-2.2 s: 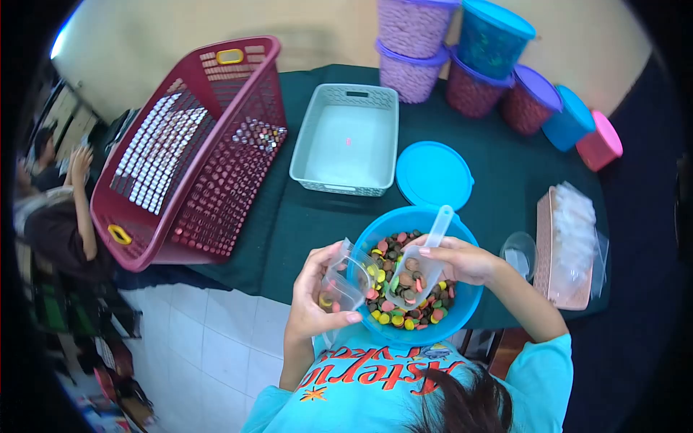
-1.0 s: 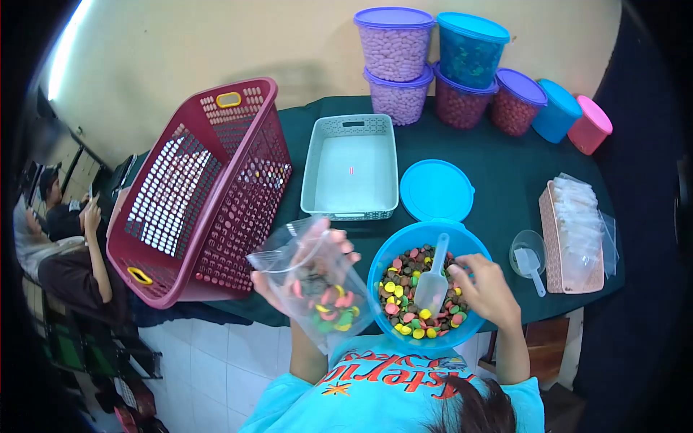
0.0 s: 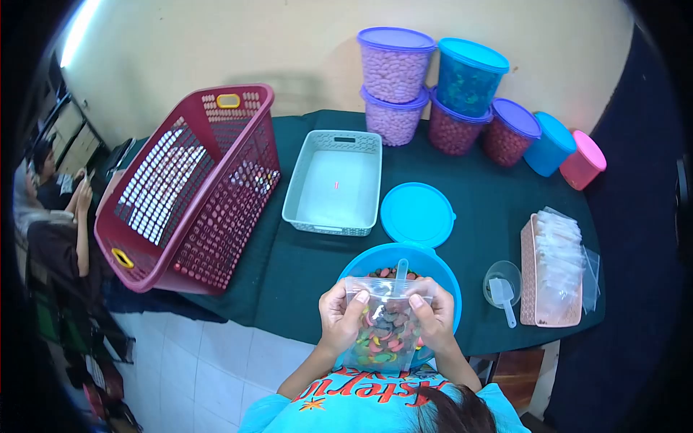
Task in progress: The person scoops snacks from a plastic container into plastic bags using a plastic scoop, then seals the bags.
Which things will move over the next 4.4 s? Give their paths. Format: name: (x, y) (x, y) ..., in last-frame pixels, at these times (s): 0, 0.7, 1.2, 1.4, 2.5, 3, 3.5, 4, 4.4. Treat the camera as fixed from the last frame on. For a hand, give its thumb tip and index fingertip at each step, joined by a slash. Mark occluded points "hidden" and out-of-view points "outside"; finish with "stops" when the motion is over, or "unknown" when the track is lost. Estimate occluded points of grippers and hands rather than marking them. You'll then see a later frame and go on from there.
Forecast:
clear zip bag: (387, 323) (389, 334) (388, 332) (386, 333) (412, 315) (417, 337) (364, 317) (169, 230) (169, 230)
left hand: (365, 292)/(370, 295) (379, 311)/(381, 309) (371, 304)/(373, 300) (374, 299)/(378, 297) (420, 345)/(415, 328) (391, 339)/(393, 336) (300, 355)/(310, 325) (131, 251)/(184, 206) (295, 330)/(301, 291)
right hand: (412, 297)/(408, 298) (391, 314)/(392, 309) (400, 306)/(400, 305) (416, 306)/(416, 309) (424, 320)/(419, 304) (438, 315)/(421, 315) (352, 310)/(339, 299) (289, 322)/(300, 302) (325, 371)/(334, 361)

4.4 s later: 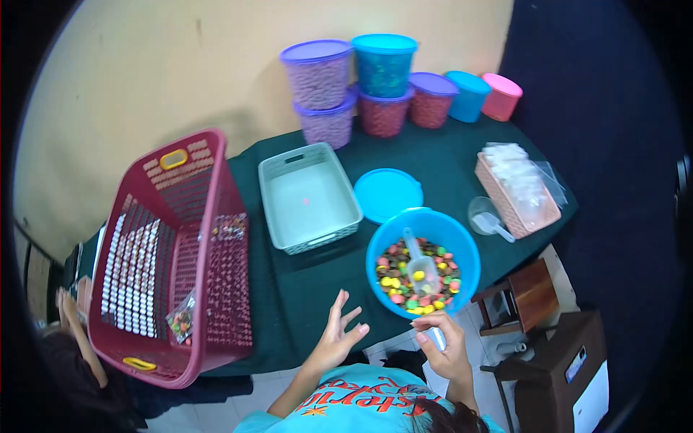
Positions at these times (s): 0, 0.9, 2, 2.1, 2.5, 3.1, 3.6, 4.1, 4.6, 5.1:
clear zip bag: hidden hidden (531, 203) (531, 203) (543, 191) (542, 226) (515, 303) (492, 341) (463, 316) (441, 256)
left hand: (364, 327)/(345, 293) (558, 289)/(548, 301) (555, 225)/(540, 219) (555, 222)/(539, 217) (554, 214)/(539, 201) (537, 247)/(531, 241) (546, 310)/(511, 311) (516, 333)/(472, 338) (484, 315)/(436, 311) (413, 295)/(359, 287)
right hand: (418, 337)/(419, 323) (570, 305)/(570, 308) (543, 204)/(542, 191) (542, 205)/(540, 194) (555, 188)/(553, 186) (554, 209)/(548, 209) (525, 303)/(518, 304) (500, 331)/(490, 335) (472, 295)/(463, 287) (470, 241)/(466, 244)

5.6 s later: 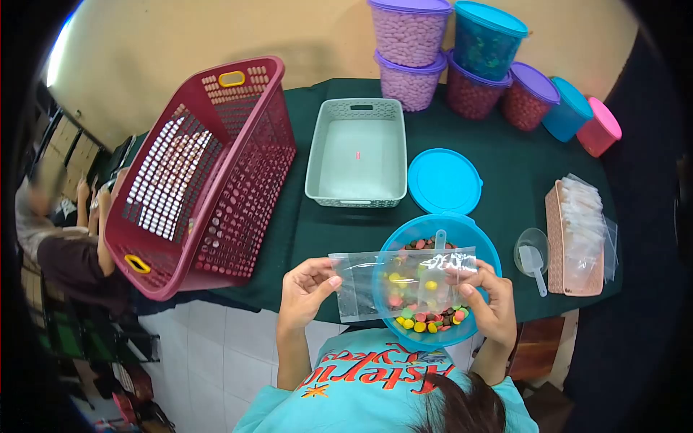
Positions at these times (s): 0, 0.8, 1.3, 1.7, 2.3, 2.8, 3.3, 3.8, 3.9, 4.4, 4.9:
large translucent plastic scoop: (435, 265) (435, 265) (441, 290) (418, 244) (447, 272) (413, 297) (454, 265) (453, 277) (460, 279) (455, 264) (438, 243)
clear zip bag: (401, 283) (357, 301) (349, 324) (393, 356) (399, 358) (370, 339) (356, 321) (353, 314) (351, 316) (354, 319) (357, 322)
left hand: (338, 279)/(336, 261) (378, 338)/(367, 276) (365, 350)/(341, 291) (405, 386)/(386, 328) (406, 377)/(387, 317) (361, 352)/(367, 291) (339, 343)/(372, 289) (329, 333)/(375, 287) (328, 333)/(374, 288) unknown
right hand: (463, 289)/(462, 294) (413, 306)/(413, 298) (458, 273)/(448, 265) (444, 245)/(441, 238) (473, 272)/(465, 260) (427, 300)/(417, 298) (473, 269)/(473, 267) (466, 267)/(470, 267) (464, 263)/(473, 261) (466, 263)/(471, 255) (458, 262)/(460, 254)

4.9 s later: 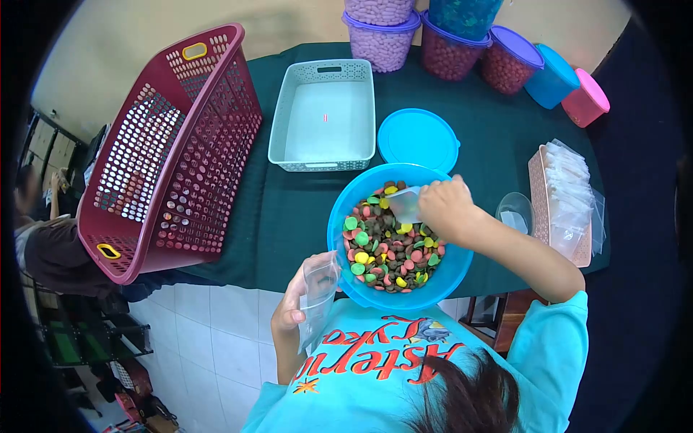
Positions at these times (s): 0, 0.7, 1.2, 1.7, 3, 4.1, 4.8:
large translucent plastic scoop: (408, 205) (398, 227) (396, 239) (404, 251) (407, 252) (398, 271) (395, 249)
clear zip bag: (318, 294) (314, 294) (315, 287) (323, 287) (325, 292) (338, 305) (354, 279)
left hand: (297, 320)/(332, 255) (294, 316)/(330, 253) (298, 309)/(329, 248) (306, 314)/(335, 252) (321, 334)/(323, 252) (358, 338)/(335, 265) (377, 307)/(349, 241)
right hand: (431, 226)/(434, 217) (421, 229)/(405, 205) (421, 238)/(410, 214) (429, 269)/(429, 263) (436, 262)/(429, 240) (421, 267)/(429, 266) (437, 261)/(446, 233)

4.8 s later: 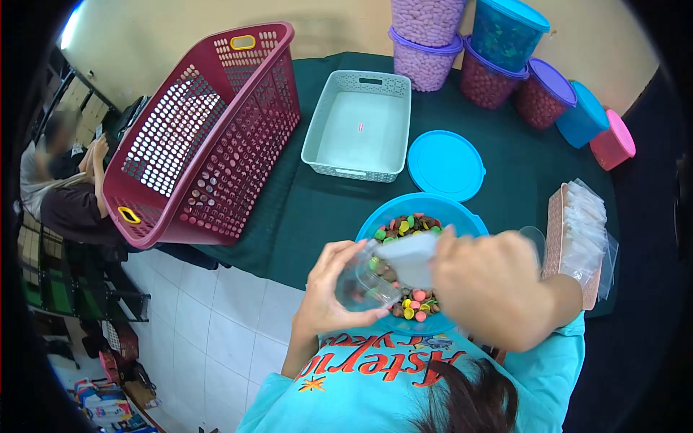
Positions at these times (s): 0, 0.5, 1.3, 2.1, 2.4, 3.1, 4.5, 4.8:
large translucent plastic scoop: (409, 258) (422, 250) (401, 267) (413, 280) (415, 284) (433, 266) (431, 253) (446, 238)
clear zip bag: (366, 281) (346, 275) (343, 304) (341, 332) (335, 321) (347, 269) (373, 271) (382, 276)
left hand: (383, 312)/(368, 246) (351, 310)/(352, 240) (357, 337)/(344, 269) (364, 360)/(336, 296) (356, 351)/(331, 286) (362, 304)/(350, 235) (397, 297)/(366, 231) (386, 290)/(346, 226)
right hand: (446, 276)/(457, 250) (448, 255)/(449, 246) (425, 264)/(423, 256) (423, 274)/(431, 270) (419, 274)/(422, 271) (458, 246)/(456, 248) (417, 287)/(422, 262) (420, 265)/(413, 262)

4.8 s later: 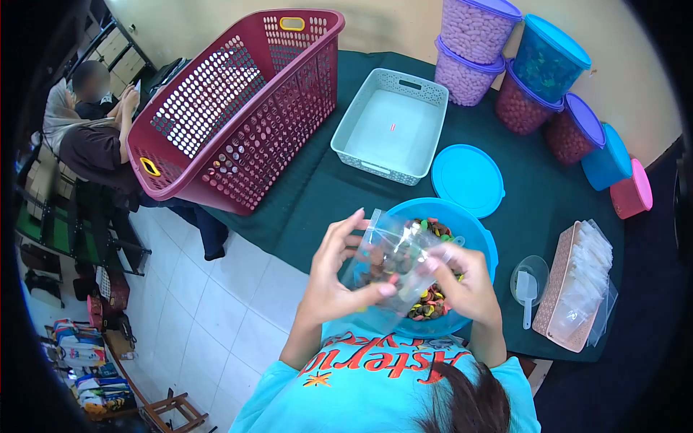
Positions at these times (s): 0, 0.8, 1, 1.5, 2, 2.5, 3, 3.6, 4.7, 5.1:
clear zip bag: (390, 268) (419, 268) (401, 254) (404, 247) (420, 273) (411, 290) (426, 327) (390, 360) (225, 365) (221, 344)
left hand: (390, 283)/(365, 214) (414, 275)/(416, 237) (402, 267)/(402, 232) (399, 249)/(408, 215) (407, 236)/(415, 227) (391, 257)/(395, 256) (409, 306)/(410, 301) (396, 346)/(396, 342) (223, 358)/(223, 356) (211, 338)/(206, 336)
right hand: (428, 265)/(422, 262) (449, 251)/(440, 233) (458, 255)/(454, 239) (441, 278)/(441, 263) (455, 261)/(450, 253) (451, 270)/(439, 268) (449, 303)/(446, 303) (409, 343)/(410, 344) (228, 363)/(230, 362) (235, 343)/(237, 341)

